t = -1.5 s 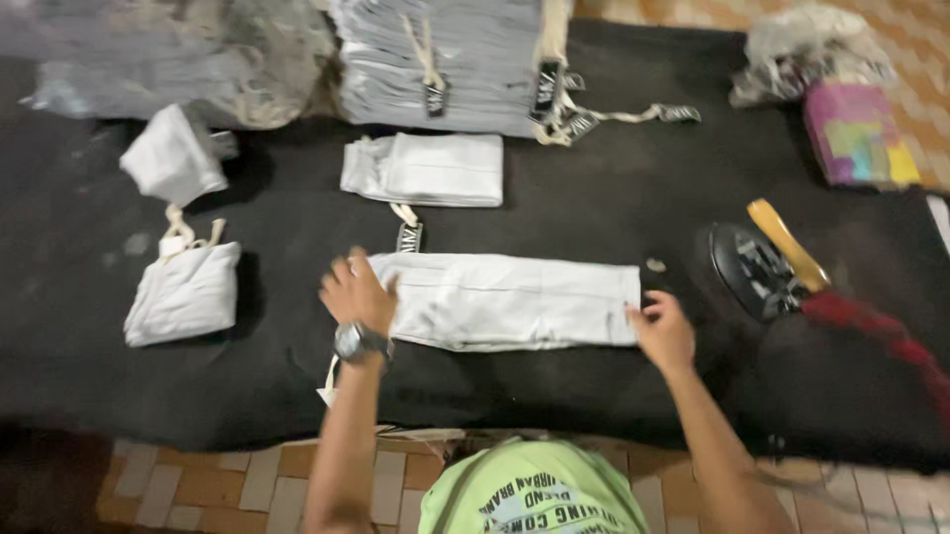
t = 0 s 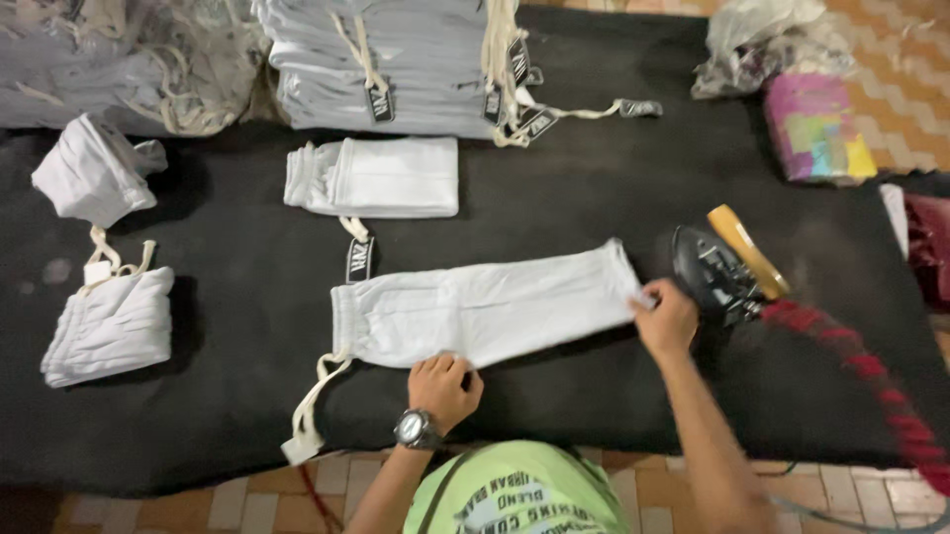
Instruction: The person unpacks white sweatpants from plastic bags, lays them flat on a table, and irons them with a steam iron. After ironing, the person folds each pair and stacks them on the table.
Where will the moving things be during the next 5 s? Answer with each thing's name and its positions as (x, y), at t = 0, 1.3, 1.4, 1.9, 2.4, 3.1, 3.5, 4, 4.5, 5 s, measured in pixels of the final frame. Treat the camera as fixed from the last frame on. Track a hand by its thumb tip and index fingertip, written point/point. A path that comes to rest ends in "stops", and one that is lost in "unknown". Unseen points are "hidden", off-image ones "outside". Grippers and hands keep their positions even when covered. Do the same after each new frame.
white sweatpants: (482, 310) (489, 309) (478, 306) (476, 313) (476, 306) (500, 316) (462, 312) (493, 307) (452, 284) (483, 310)
steam iron with wooden handle: (723, 271) (577, 305) (538, 294) (615, 279) (543, 325) (419, 327) (605, 288) (747, 277) (761, 276) (761, 276)
left hand: (473, 370)/(463, 372) (381, 271)/(364, 271) (365, 272)/(348, 277) (354, 330)/(339, 334) (358, 316)/(348, 316) (335, 324)/(310, 321) (334, 331)/(314, 327) (364, 286)/(356, 258) (298, 324)/(301, 318) (407, 371)/(395, 355)
right hand: (627, 297)/(648, 290) (591, 292)/(603, 277) (540, 281)/(547, 260) (627, 272)/(639, 263) (565, 319)/(567, 304) (441, 316)/(425, 297) (618, 280)/(628, 259) (725, 263)/(754, 236) (656, 263)/(635, 252) (636, 313)/(643, 293)

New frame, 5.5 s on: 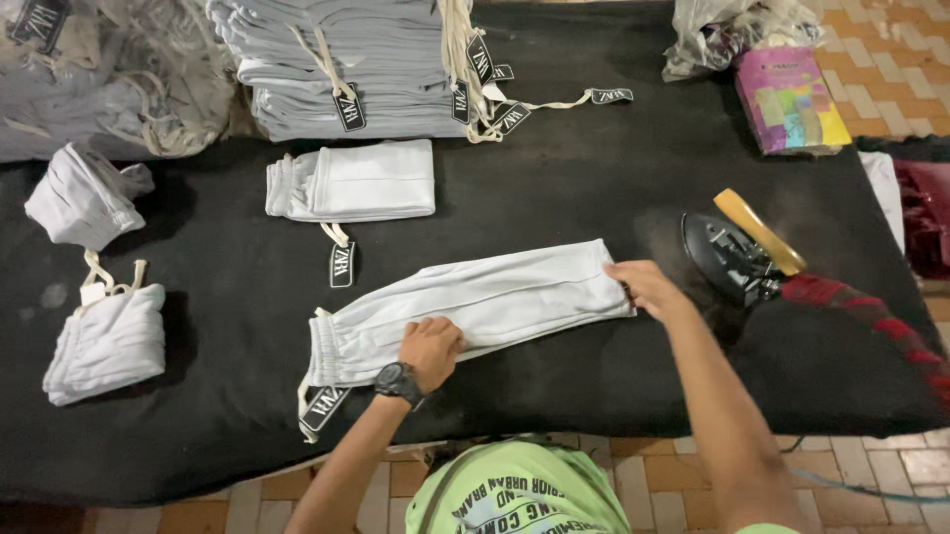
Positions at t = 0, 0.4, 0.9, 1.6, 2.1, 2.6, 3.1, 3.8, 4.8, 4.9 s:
white sweatpants: (472, 306) (466, 308) (459, 311) (476, 306) (462, 312) (450, 310) (473, 304) (486, 300) (460, 306) (460, 306)
steam iron with wooden handle: (736, 252) (736, 252) (736, 252) (705, 264) (505, 278) (572, 268) (573, 289) (373, 326) (667, 271) (682, 260)
left hand: (458, 342)/(458, 341) (479, 346)/(466, 346) (559, 329)/(556, 270) (444, 264)/(443, 260) (438, 252)/(442, 250) (365, 282)/(348, 266) (380, 364)/(373, 366) (346, 364)/(337, 365) (438, 347)/(420, 323) (471, 359)/(455, 329)
right hand: (598, 263)/(596, 270) (574, 311)/(591, 257) (573, 327)/(588, 250) (705, 252)/(723, 240) (515, 266)/(519, 243) (581, 248)/(595, 237) (588, 279)/(589, 260) (385, 313)/(381, 289) (675, 250)/(698, 226) (681, 251)/(711, 230)

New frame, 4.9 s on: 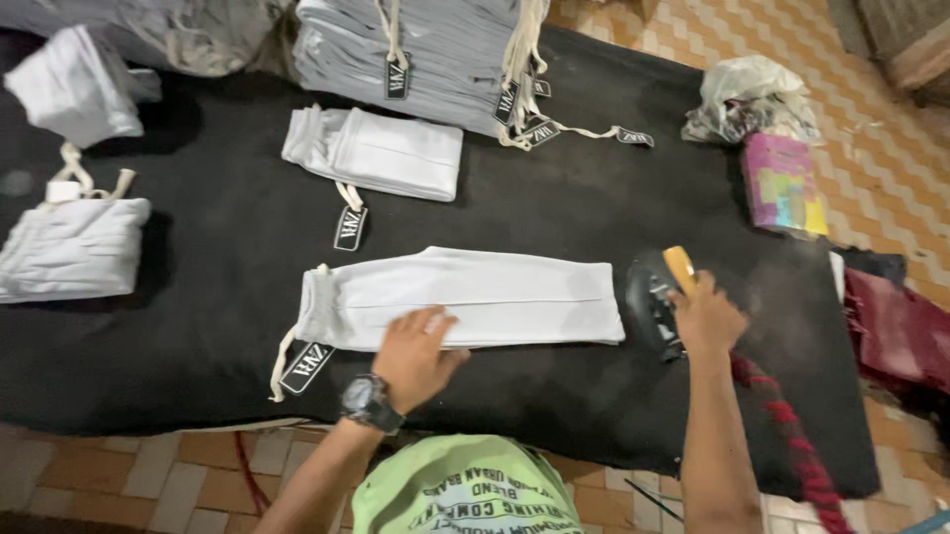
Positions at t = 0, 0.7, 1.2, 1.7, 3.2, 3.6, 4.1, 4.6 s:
white sweatpants: (463, 298) (423, 295) (404, 301) (411, 300) (381, 146) stops
white sweatpants: (71, 251) (71, 251) (71, 251) (71, 251) (80, 244) (5, 225) (470, 337) (502, 363)
left hand: (462, 352)/(453, 320) (432, 276)/(431, 239) (377, 308)/(376, 287) (333, 311)/(309, 321) (58, 253)/(10, 263) (114, 158)/(85, 140) (440, 371)/(474, 358) (494, 359)/(536, 314)
right hand: (668, 297)/(698, 284) (484, 329)/(510, 307) (439, 295)/(463, 260) (480, 320)/(481, 308) (395, 321)/(401, 306) (414, 368)/(414, 345) (472, 406)/(473, 322) (502, 393)/(476, 307)

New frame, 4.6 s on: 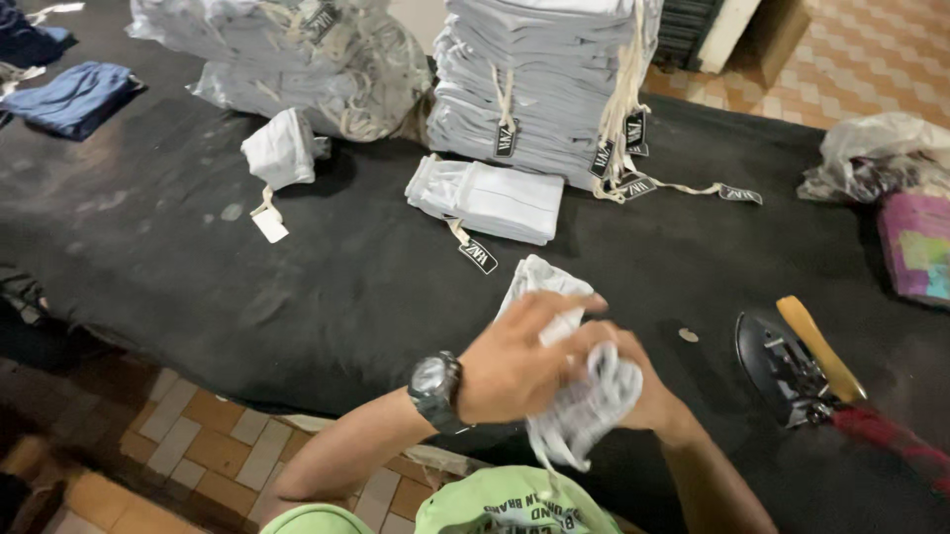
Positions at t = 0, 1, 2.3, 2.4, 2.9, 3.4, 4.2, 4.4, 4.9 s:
white sweatpants: (572, 368) (511, 330) (503, 334) (532, 323) (532, 335) (531, 334) (543, 344) (535, 342) (523, 341)
steam iron with wooden handle: (790, 365) (790, 365) (790, 365) (790, 365) (790, 365) (790, 365) (773, 392) (676, 361) (556, 315)
left hand: (566, 369)/(606, 327) (382, 235)/(363, 196) (487, 371)/(484, 360) (494, 367)/(490, 358) (598, 380)/(591, 365) (651, 390)/(657, 337) (441, 300)/(421, 294) (448, 292)/(432, 287) (438, 293)/(422, 294)
right hand: (574, 410)/(556, 328) (694, 383)/(688, 366) (653, 360)/(677, 349) (709, 331)/(728, 336) (675, 370)/(690, 361) (663, 383)/(682, 328) (786, 403)/(802, 374) (694, 367)/(713, 338) (572, 318)/(584, 285)

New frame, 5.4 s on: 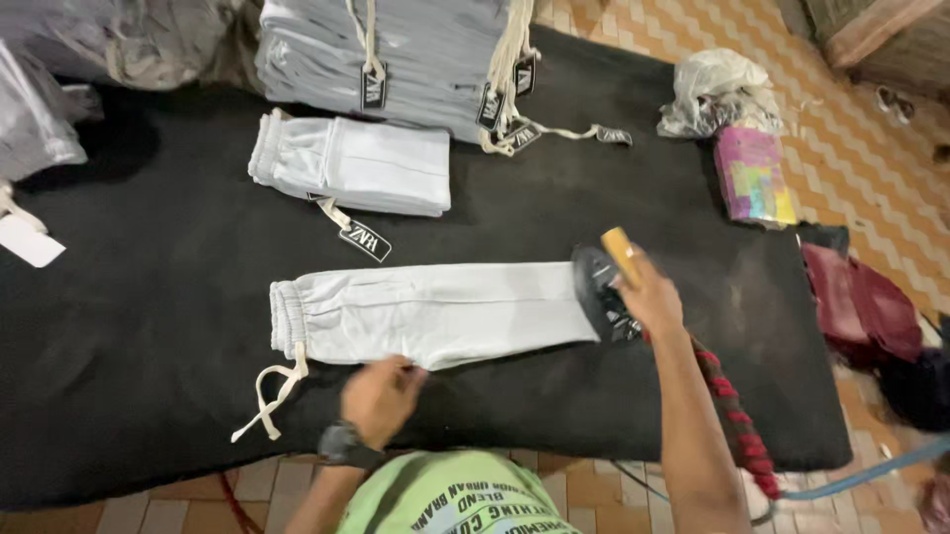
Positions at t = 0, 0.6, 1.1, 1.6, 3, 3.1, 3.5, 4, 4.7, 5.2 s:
white sweatpants: (438, 311) (438, 307) (449, 303) (449, 318) (437, 278) (453, 280) (452, 308) (462, 317) stops
steam iron with wooden handle: (609, 288) (475, 349) (450, 331) (351, 315) (692, 303) stops
left hand: (420, 372)/(406, 365) (405, 379)/(398, 376) (302, 329)/(282, 331) (280, 345)/(264, 348) (263, 339)/(261, 335) (295, 345)/(297, 344) (386, 365)/(381, 354) (475, 325)/(473, 298) (530, 321)/(517, 290) (539, 309)/(537, 274)
right hand: (615, 276)/(633, 243) (489, 348)/(462, 329) (466, 325)/(461, 295) (375, 307)/(350, 286) (627, 283)/(611, 271) (620, 299)/(604, 288) (595, 321)/(601, 312) (587, 298)/(592, 282) (544, 328)/(563, 271) (651, 282)/(671, 270)

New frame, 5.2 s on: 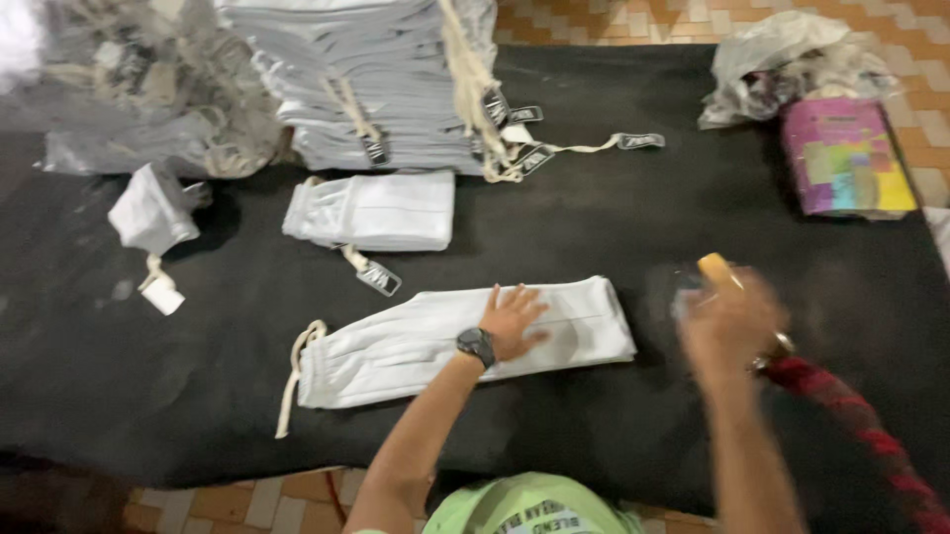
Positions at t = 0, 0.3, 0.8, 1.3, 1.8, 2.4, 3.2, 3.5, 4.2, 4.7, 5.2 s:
white sweatpants: (460, 338) (462, 337) (443, 348) (435, 346) (455, 342) (429, 334) (432, 341) (402, 346) (381, 350) (381, 340) (352, 201)
steam iron with wooden handle: (724, 314) (724, 331) (487, 317) (515, 307) (556, 336) (374, 365) (702, 299) stops
left hand: (555, 334)/(554, 297) (438, 288)/(438, 288) (395, 325)/(388, 316) (328, 361)/(309, 342) (342, 393)/(336, 383) (286, 353)/(272, 335) (421, 389)/(402, 368) (498, 323)/(485, 297) (358, 373)/(328, 349) (338, 342)/(339, 333) (325, 204)/(308, 195)
right hand: (686, 299)/(710, 283) (738, 312)/(763, 320) (517, 306)/(509, 283) (538, 292)/(539, 274) (575, 323)/(585, 315) (393, 347)/(388, 332) (640, 339)/(669, 332) (494, 355)/(503, 346) (427, 344)/(437, 309) (479, 335)/(484, 316) (448, 221)/(459, 215)

